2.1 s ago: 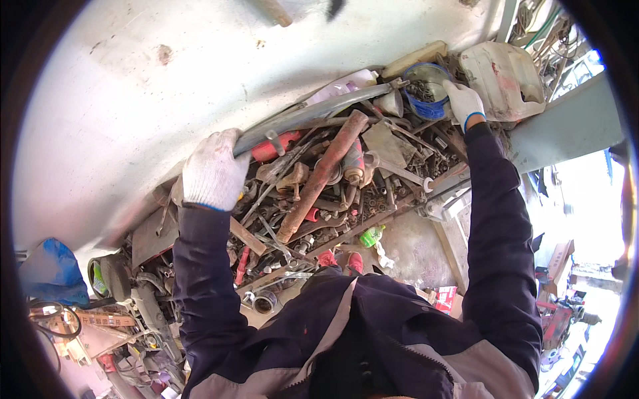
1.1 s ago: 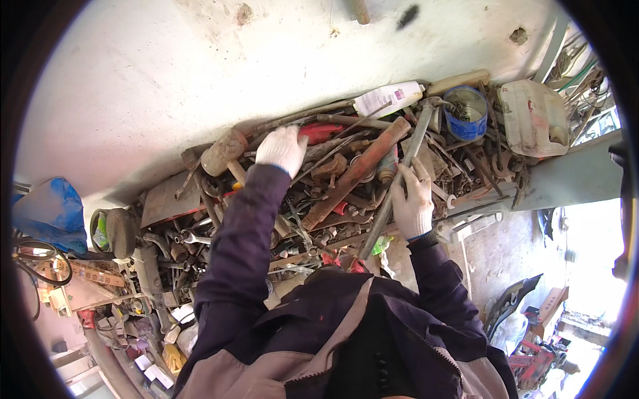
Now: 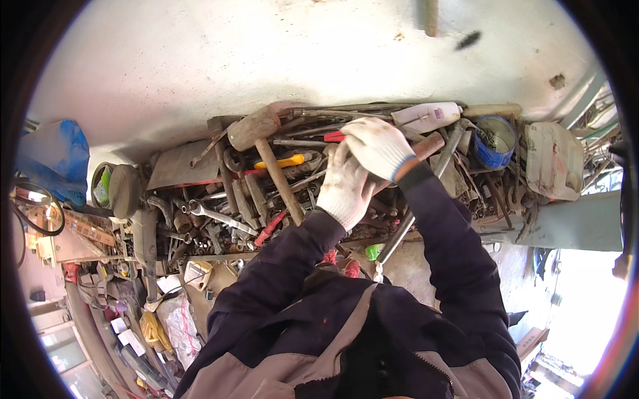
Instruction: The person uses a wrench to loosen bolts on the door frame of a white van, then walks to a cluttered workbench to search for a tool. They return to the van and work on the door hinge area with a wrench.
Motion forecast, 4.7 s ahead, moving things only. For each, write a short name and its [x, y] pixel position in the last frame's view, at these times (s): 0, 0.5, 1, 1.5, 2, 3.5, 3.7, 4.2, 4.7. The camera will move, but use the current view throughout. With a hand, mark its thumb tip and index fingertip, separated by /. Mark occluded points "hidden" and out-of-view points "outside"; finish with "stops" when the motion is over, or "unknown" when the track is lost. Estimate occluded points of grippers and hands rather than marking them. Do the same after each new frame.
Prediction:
open-end wrench: hidden hidden hidden hidden hidden [282, 111] [277, 141] [320, 170] [350, 204]
red plastic piece: [335, 136] [346, 135] [356, 134] [366, 133] [370, 133] [362, 136] stops
left hand: [372, 183]/[370, 160] [324, 187]/[319, 178] [312, 137]/[316, 131] [323, 137]/[322, 130] [349, 144]/[348, 142] [263, 103]/[271, 101] [243, 133]/[258, 129] [276, 165]/[302, 153] [324, 207]/[329, 209]
right hand: [351, 141]/[349, 132] [320, 144]/[326, 139] [330, 158]/[344, 152] [339, 159]/[348, 158] [343, 159]/[351, 159] [346, 155]/[350, 155] [352, 158]/[347, 151] [370, 192]/[368, 181] [389, 210]/[378, 201]

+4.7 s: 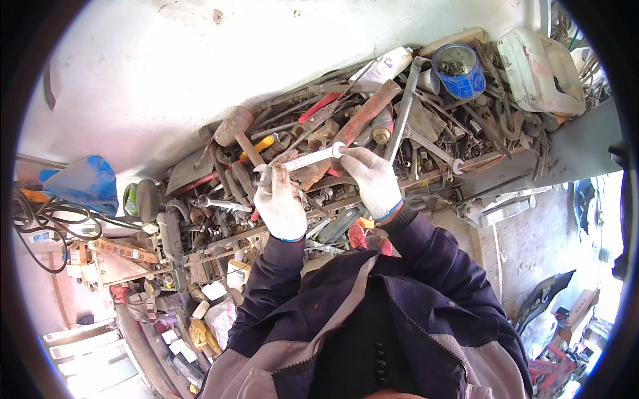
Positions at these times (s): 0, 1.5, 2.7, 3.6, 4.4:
open-end wrench: [303, 161] [358, 189] [356, 207] [354, 222] [398, 246]
wooden-handled mallet: [246, 146] [215, 151] [216, 157] stops
long thin steel rod: [305, 135] [305, 135] [305, 135] [305, 135] [262, 91]
left hand: [273, 166]/[285, 169] [190, 183]/[180, 170] [236, 184]/[232, 179] [287, 157]/[286, 128] [249, 128]/[245, 107]
right hand: [345, 159]/[337, 155] [355, 198]/[350, 194] [354, 216]/[348, 220] [354, 238]/[349, 237] [394, 255]/[388, 249]

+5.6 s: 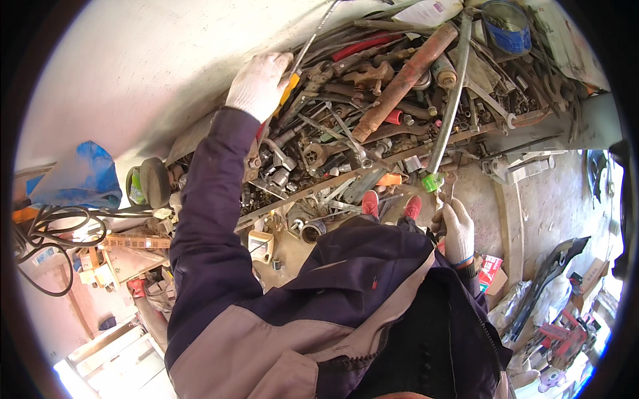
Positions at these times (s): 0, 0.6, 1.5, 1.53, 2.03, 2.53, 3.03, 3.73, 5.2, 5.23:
wooden-handled mallet: [237, 115] [237, 115] [237, 115] [237, 115] [240, 115] [252, 109] [293, 86] [283, 83] [338, 83] [338, 84]
long thin steel rod: [306, 48] [272, 92] stops
left hand: [289, 79]/[284, 57] [258, 173]/[245, 156] [261, 178]/[245, 160] [261, 180]/[244, 163] [300, 203]/[280, 184] [298, 193]/[281, 176] [243, 184]/[223, 176] [243, 148]/[237, 135] [248, 137]/[241, 125] [248, 136]/[241, 125]
right hand: [447, 206]/[437, 199] [346, 136]/[344, 130] [324, 140]/[306, 129] [324, 141]/[306, 129] [254, 173]/[231, 158] [265, 147]/[264, 142] [327, 109]/[319, 98] [314, 92]/[313, 85] [393, 120]/[386, 116] [393, 120]/[386, 116]

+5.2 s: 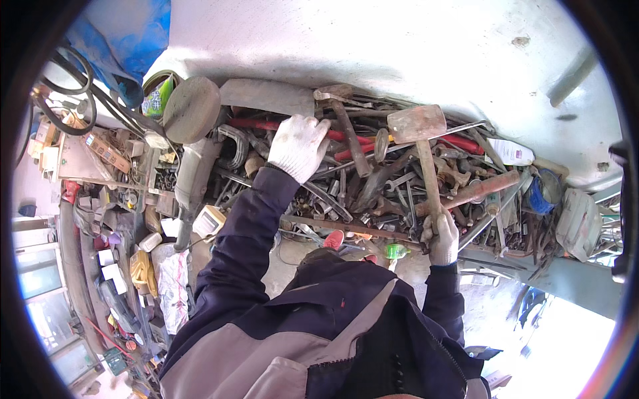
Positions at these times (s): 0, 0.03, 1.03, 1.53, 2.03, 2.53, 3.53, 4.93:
gray metal sheet: [268, 97] [268, 97] [266, 91] [277, 66] [267, 70] hidden hidden hidden
left hand: [322, 140]/[324, 124] [323, 140]/[325, 125] [272, 112]/[263, 97] [268, 49]/[258, 40] [234, 35]/[230, 34] [323, 185]/[327, 177] [411, 351]/[411, 353] [416, 362]/[414, 370]
right hand: [443, 213]/[433, 202] [443, 212]/[433, 202] [444, 213]/[432, 203] [446, 213]/[432, 202] [445, 213]/[431, 202] [427, 213]/[433, 200] [411, 345]/[405, 341] [401, 360]/[392, 357]

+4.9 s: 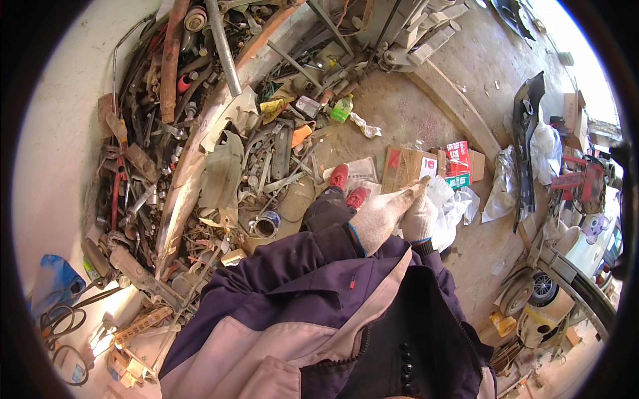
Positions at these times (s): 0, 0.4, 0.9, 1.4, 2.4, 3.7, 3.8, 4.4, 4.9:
open-end wrench: hidden hidden hidden hidden [332, 67] [491, 86] [500, 87] [507, 66] [537, 48]
left hand: [403, 183]/[422, 192] [410, 184]/[422, 181] [321, 49]/[293, 7] [278, 28]/outside unknown
right hand: [414, 192]/[404, 198] [433, 179]/[413, 193] [411, 172]/[403, 183] [378, 130]/[379, 134] [339, 73]/[339, 72] [486, 111]/[481, 123] [497, 111]/[491, 122] [512, 84]/[496, 73] [544, 62]/[533, 55]

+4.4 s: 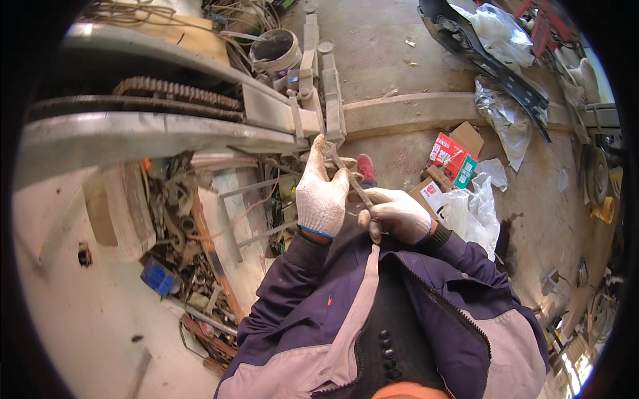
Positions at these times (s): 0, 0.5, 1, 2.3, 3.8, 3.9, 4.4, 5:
open-end wrench: [352, 183] [362, 48] outside outside outside outside outside hidden
left hand: [342, 170]/[323, 138] [319, 26]/[325, 27] [298, 84]/[291, 92] outside outside outside outside outside
right hand: [370, 210]/[354, 202] [383, 65]/[369, 70] outside outside outside outside outside unknown

